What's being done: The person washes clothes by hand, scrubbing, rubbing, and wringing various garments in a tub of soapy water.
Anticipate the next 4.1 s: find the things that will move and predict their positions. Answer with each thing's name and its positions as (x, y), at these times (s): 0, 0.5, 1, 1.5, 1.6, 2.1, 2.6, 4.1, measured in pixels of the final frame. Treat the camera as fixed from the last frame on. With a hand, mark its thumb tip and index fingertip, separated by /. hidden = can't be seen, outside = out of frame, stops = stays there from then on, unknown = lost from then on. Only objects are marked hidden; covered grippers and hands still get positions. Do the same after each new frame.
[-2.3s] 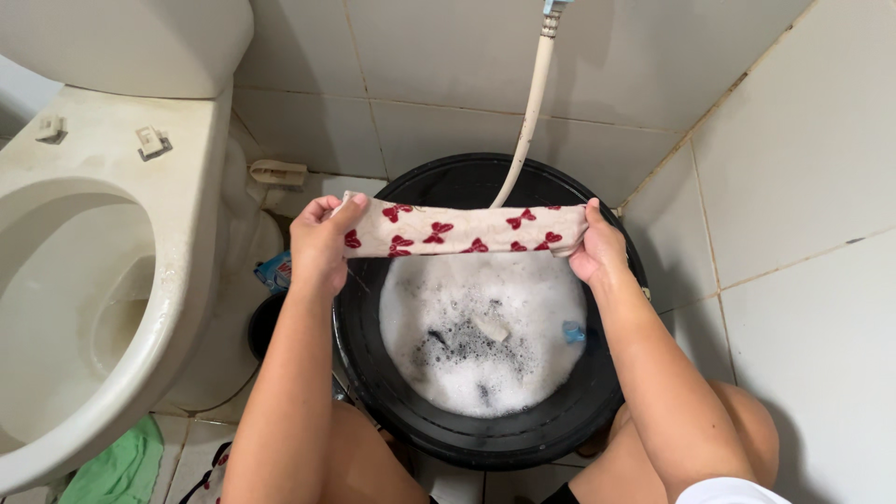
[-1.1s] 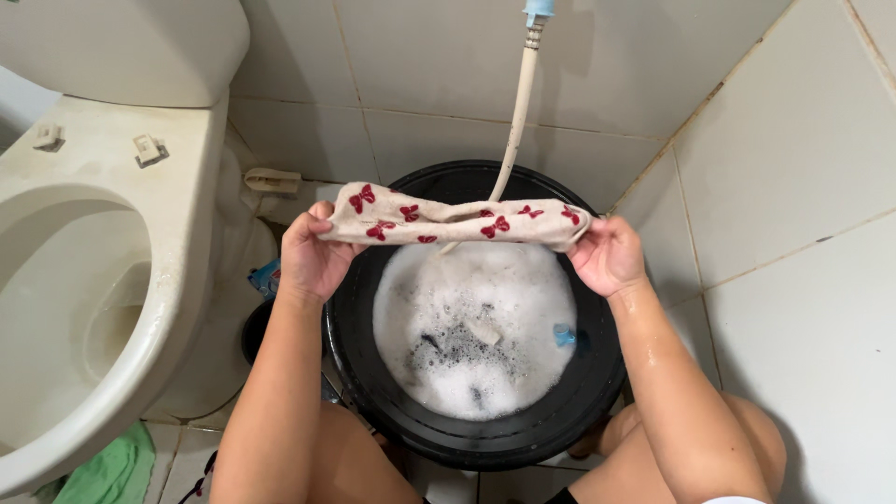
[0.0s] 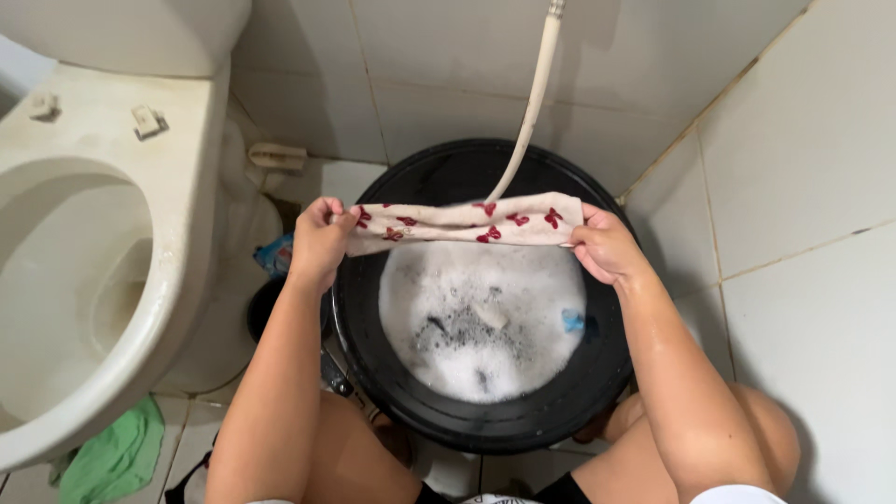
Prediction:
cream garment with red bows: (465, 221) (473, 284) (475, 340) (490, 313) (472, 317) (462, 327) (469, 331) (465, 338)
left hand: (356, 210)/(343, 216) (412, 267)/(413, 250) (431, 356)/(432, 345) (502, 300)/(491, 295) (476, 286)/(473, 288) (437, 294)/(419, 298) (417, 306)/(429, 309) (445, 352)/(441, 332)
right hand: (565, 237)/(549, 205) (530, 300)/(520, 273) (499, 355)/(514, 362) (498, 293)/(476, 294) (472, 297)/(467, 305) (480, 314)/(483, 318) (508, 330)/(502, 314) (482, 338)/(487, 339)

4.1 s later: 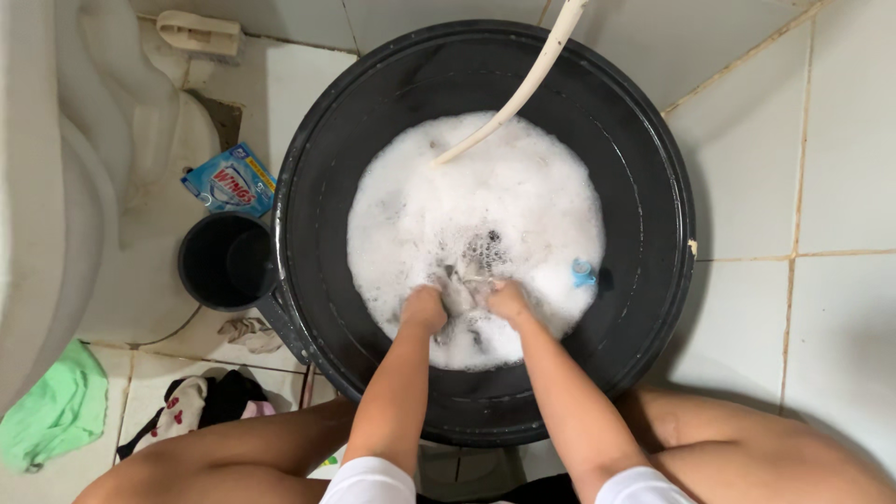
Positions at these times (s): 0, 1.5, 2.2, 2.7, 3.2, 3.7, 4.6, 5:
cream garment with red bows: (465, 294) (455, 244) (460, 271) (476, 235) (463, 245) (462, 260) (481, 239) (497, 244)
left hand: (441, 310)/(438, 285) (423, 221)/(413, 232) (443, 295)/(442, 251) (432, 239)/(429, 221) (515, 252)/(499, 260) (418, 241)/(410, 250) (450, 273)/(440, 250) (489, 233)/(485, 232)
right hand: (485, 296)/(490, 295) (470, 243)/(473, 221) (469, 285)/(473, 242) (542, 209)/(528, 209) (492, 230)/(468, 227) (507, 245)/(507, 242) (512, 252)/(490, 219) (499, 226)/(474, 232)

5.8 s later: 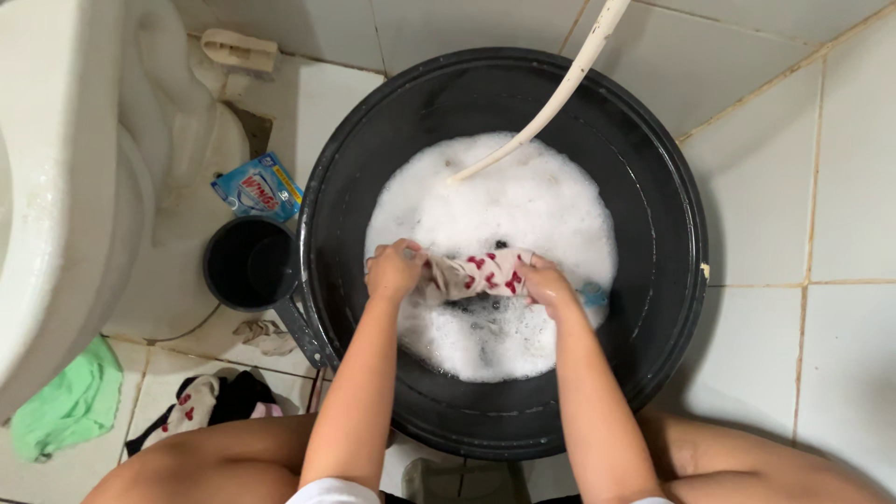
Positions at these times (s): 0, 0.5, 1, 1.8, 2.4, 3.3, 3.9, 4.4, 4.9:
cream garment with red bows: (476, 273) (456, 292) (488, 243) (486, 273) (474, 280) (466, 268) (470, 267) (479, 270) (456, 278)
left hand: (424, 247)/(417, 247) (420, 263)/(413, 255) (446, 285)/(446, 261) (491, 224)/(485, 242) (423, 252)/(420, 248) (454, 299)/(449, 249) (516, 263)/(503, 256) (481, 235)/(469, 245) (429, 243)/(427, 245)
right hand: (513, 262)/(504, 261) (496, 310)/(499, 307) (529, 264)/(509, 243) (497, 238)/(475, 239) (491, 255)/(496, 251) (465, 293)/(469, 246) (487, 241)/(471, 245) (492, 240)/(459, 254) (485, 315)/(471, 304)

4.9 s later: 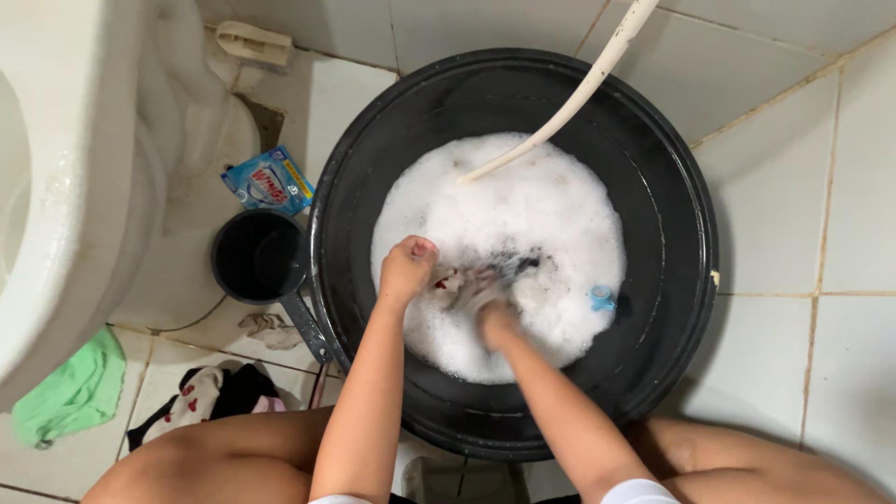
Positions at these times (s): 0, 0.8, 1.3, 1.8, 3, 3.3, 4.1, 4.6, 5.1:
cream garment with red bows: (459, 284) (500, 250) (501, 273) (476, 264) (487, 259) (482, 261) (489, 260) (480, 289) (497, 278)
left hand: (434, 249)/(432, 251) (445, 270)/(445, 245) (512, 263)/(506, 265) (440, 222)/(439, 235) (465, 288)/(446, 256) (454, 242)/(456, 219) (461, 238)/(450, 250) (446, 285)/(441, 275) (449, 291)/(452, 288)
right hand: (487, 322)/(473, 311) (524, 249)/(525, 242) (498, 235)/(474, 243) (505, 252)/(483, 260) (496, 279)/(489, 245) (521, 232)/(504, 244) (508, 241)/(489, 252) (504, 290)/(506, 306) (538, 257)/(532, 255)

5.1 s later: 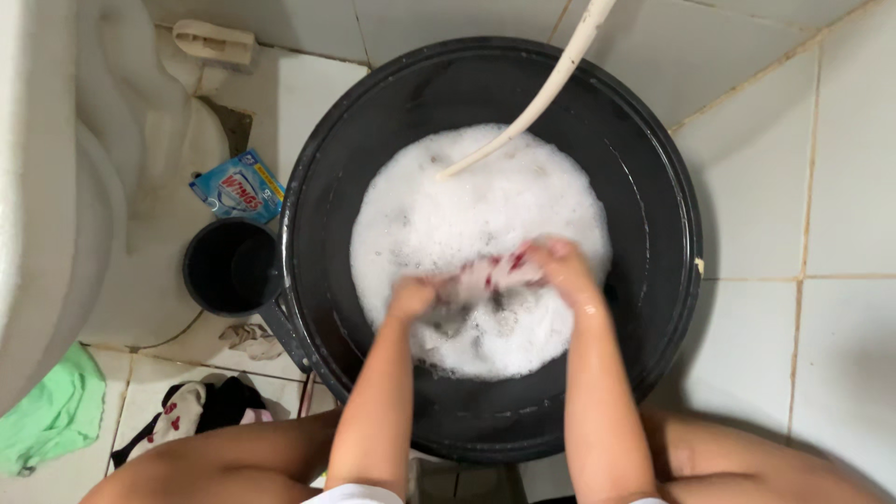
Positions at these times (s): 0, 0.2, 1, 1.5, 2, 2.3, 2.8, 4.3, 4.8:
cream garment with red bows: (486, 276) (479, 254) (475, 268) (463, 300) (472, 268) (479, 251) (493, 270) (501, 261) (496, 272)
left hand: (438, 291)/(442, 287) (432, 228)/(442, 227) (428, 224)/(409, 228) (455, 301)/(454, 275) (454, 306)/(458, 266) (473, 243)/(450, 217) (484, 253)/(482, 255) (517, 267)/(510, 246) (517, 269)/(509, 271)
right hand: (526, 253)/(520, 250) (533, 239)/(518, 246) (505, 244)/(484, 252) (472, 298)/(476, 311) (479, 283)/(471, 265) (505, 229)/(485, 242) (510, 257)/(482, 254) (477, 247)/(476, 239) (508, 244)/(479, 245)

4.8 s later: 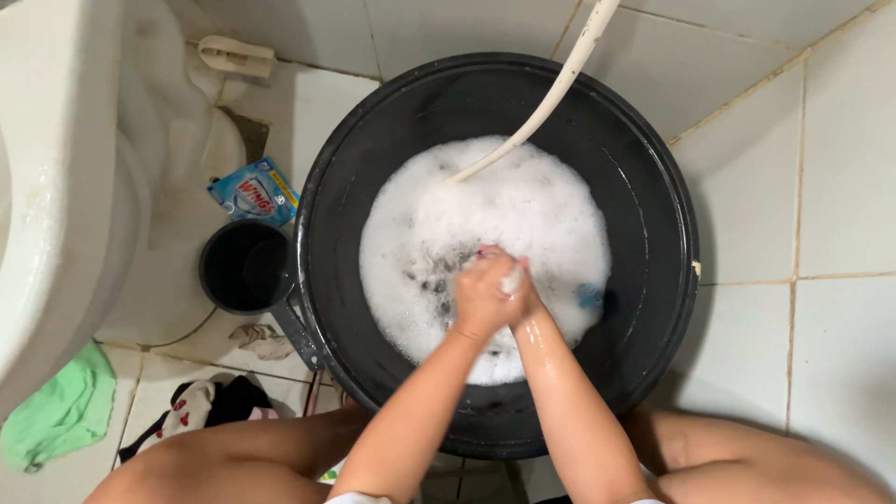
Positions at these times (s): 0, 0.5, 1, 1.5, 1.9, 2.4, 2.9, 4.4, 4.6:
cream garment with red bows: (501, 272) (461, 282) (468, 284) (481, 249) (499, 272) (482, 251) (468, 254) (473, 292) (466, 272)
left hand: (522, 269)/(515, 271) (441, 266)/(431, 255) (452, 309)/(449, 255) (442, 231)/(443, 226) (504, 248)/(493, 254) (464, 241)/(456, 228) (466, 251)/(470, 250) (464, 324)/(464, 326) (472, 319)/(467, 313)
right hand: (513, 245)/(485, 247) (479, 296)/(487, 296) (474, 307)/(476, 273) (519, 218)/(501, 226) (518, 253)/(482, 257) (520, 220)/(473, 242) (481, 261)/(488, 251) (502, 304)/(503, 284) (505, 293)/(501, 291)

